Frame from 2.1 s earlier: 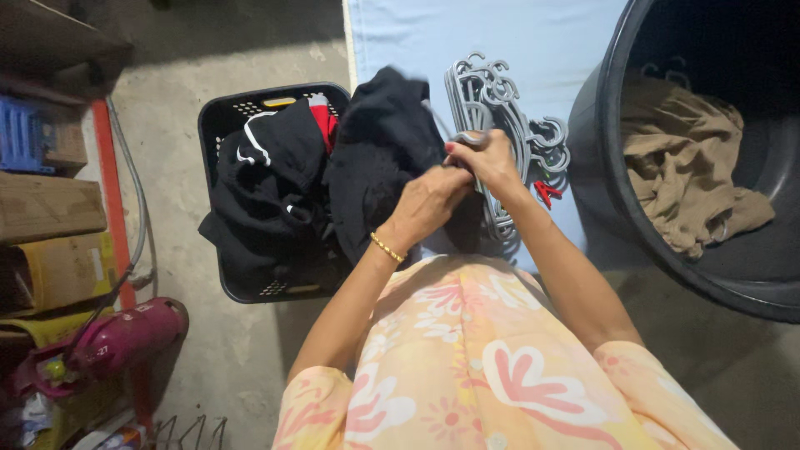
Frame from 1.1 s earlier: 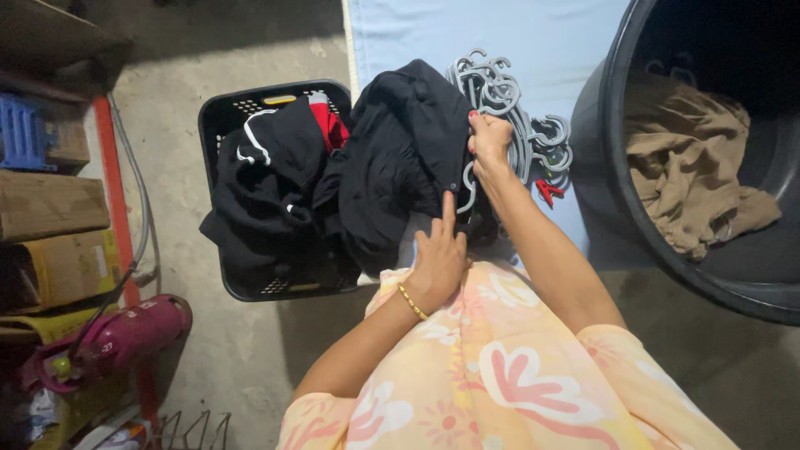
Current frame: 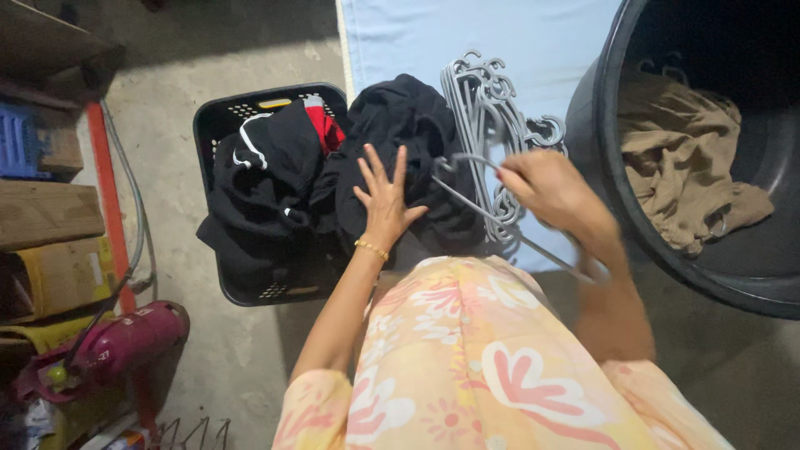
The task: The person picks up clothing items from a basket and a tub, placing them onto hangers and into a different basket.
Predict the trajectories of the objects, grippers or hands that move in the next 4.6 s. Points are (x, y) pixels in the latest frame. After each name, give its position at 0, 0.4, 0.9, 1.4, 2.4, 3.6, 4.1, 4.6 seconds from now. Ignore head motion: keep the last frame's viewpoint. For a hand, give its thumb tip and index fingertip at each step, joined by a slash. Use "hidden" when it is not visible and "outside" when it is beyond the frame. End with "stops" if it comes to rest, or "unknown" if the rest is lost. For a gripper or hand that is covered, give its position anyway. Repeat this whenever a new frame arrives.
black garment: (402, 156) (396, 162) (288, 202) (301, 205) (306, 214) stops
grey plastic hanger: (512, 206) (500, 143) (496, 169) (496, 169) hidden hidden hidden hidden
tan button-up shirt: (681, 160) (681, 160) (681, 160) (691, 186) (595, 177) (581, 167) (577, 166) (525, 112)
grey plastic hanger: hidden hidden hidden hidden (684, 155) (622, 134) (572, 109) (437, 55)
left hand: (424, 211)/(400, 149) (409, 191)/(408, 160) (302, 221)/(288, 201) (368, 182)/(355, 178) (485, 167)/(487, 141) (459, 136)/(465, 134) (476, 165)/(476, 154) (384, 150)/(394, 136)
right hand: (502, 172)/(509, 180) (540, 154)/(531, 151) (519, 191)/(525, 173) (642, 229)/(651, 216) (678, 248)/(765, 182) (653, 136)/(663, 122) (589, 153)/(654, 76) (565, 199)/(672, 100)

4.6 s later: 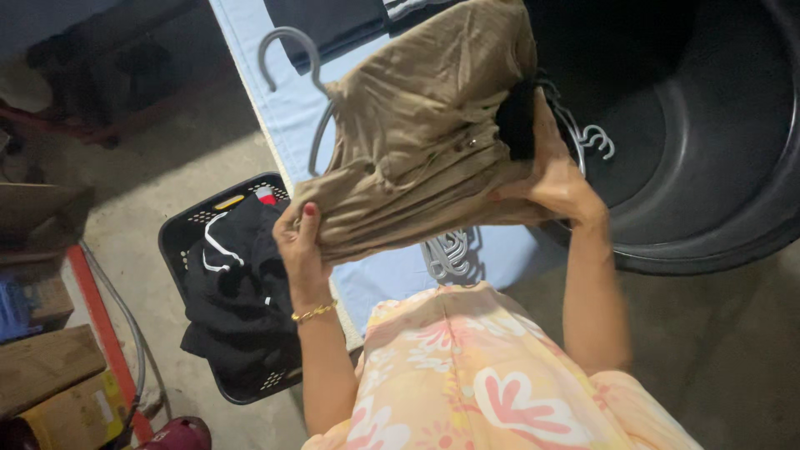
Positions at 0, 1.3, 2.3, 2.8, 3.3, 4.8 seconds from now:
tan button-up shirt: (419, 138) (420, 154) (332, 240) (328, 233) (337, 203) (357, 213)
grey plastic hanger: (328, 115) (322, 145) (290, 217) (308, 209) (362, 160) (415, 193)
left hand: (310, 207)/(318, 191) (354, 233)/(352, 193) (286, 311)/(285, 262) (261, 271)/(245, 237) (383, 224)/(374, 214) (296, 205)/(298, 196)
right hand: (488, 198)/(541, 88) (535, 197)/(511, 137) (399, 265)/(375, 228) (401, 215)/(377, 203) (402, 212)/(392, 191) (430, 201)/(414, 193)

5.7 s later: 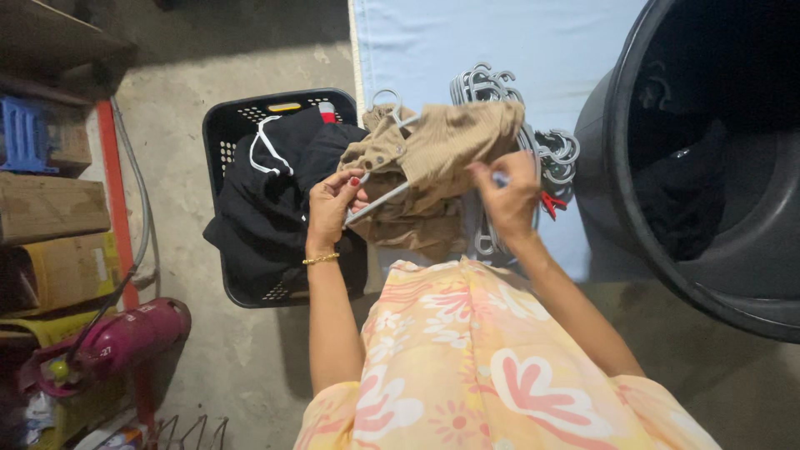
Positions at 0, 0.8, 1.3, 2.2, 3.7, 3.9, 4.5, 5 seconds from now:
tan button-up shirt: (425, 169) (418, 172) (408, 180) (420, 178) (407, 178) (393, 191) (409, 164) (412, 181)
grey plastic hanger: (394, 169) (374, 211) (420, 262) (453, 246) (518, 165) (505, 181) (491, 192) hidden
left hand: (358, 179)/(363, 173) (320, 211)/(326, 203) (355, 245)/(363, 239) (415, 174)/(407, 170) (402, 191)/(409, 167) (413, 214)/(425, 190) (342, 194)/(347, 181) (420, 196)/(428, 159)
right hand: (470, 168)/(495, 167) (513, 144)/(515, 142) (475, 167)/(477, 147) (479, 221)/(474, 207) (543, 180)/(554, 167) (509, 188)/(536, 150) (481, 134)/(484, 116) (495, 165)/(486, 159)

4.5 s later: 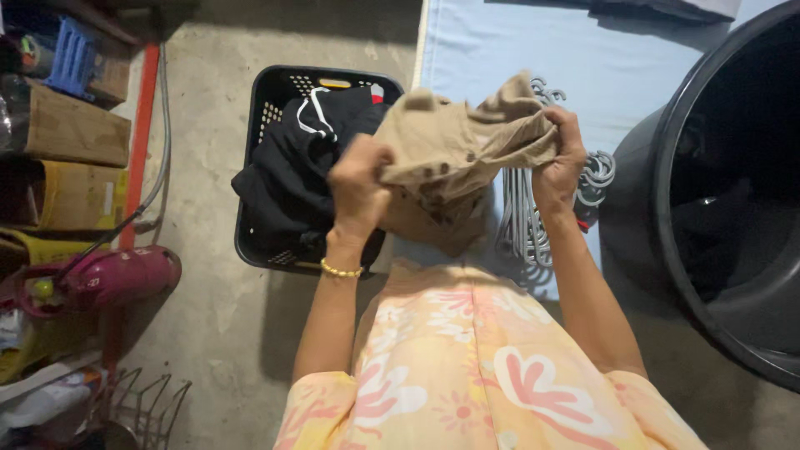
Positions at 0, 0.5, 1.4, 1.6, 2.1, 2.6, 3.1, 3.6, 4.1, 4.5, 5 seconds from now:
tan button-up shirt: (456, 156) (456, 172) (455, 144) (458, 143) (464, 162) (463, 174) (461, 174) (460, 177) (460, 173) stops
left hand: (387, 171)/(396, 158) (457, 191)/(473, 156) (439, 212)/(429, 201) (435, 211)/(429, 205) (460, 183)/(458, 170) (452, 182)/(442, 151) (452, 172)/(449, 158) (448, 187)/(447, 181) (451, 178)/(452, 171) stops
right hand: (530, 142)/(537, 125) (546, 169)/(538, 162) (484, 194)/(492, 185) (496, 187)/(494, 171) (475, 208)/(482, 179) (494, 232)/(500, 235) (473, 177)/(476, 174) (473, 179)/(476, 178) (477, 179)/(475, 173) (467, 182)/(465, 178) (465, 179)/(463, 177)

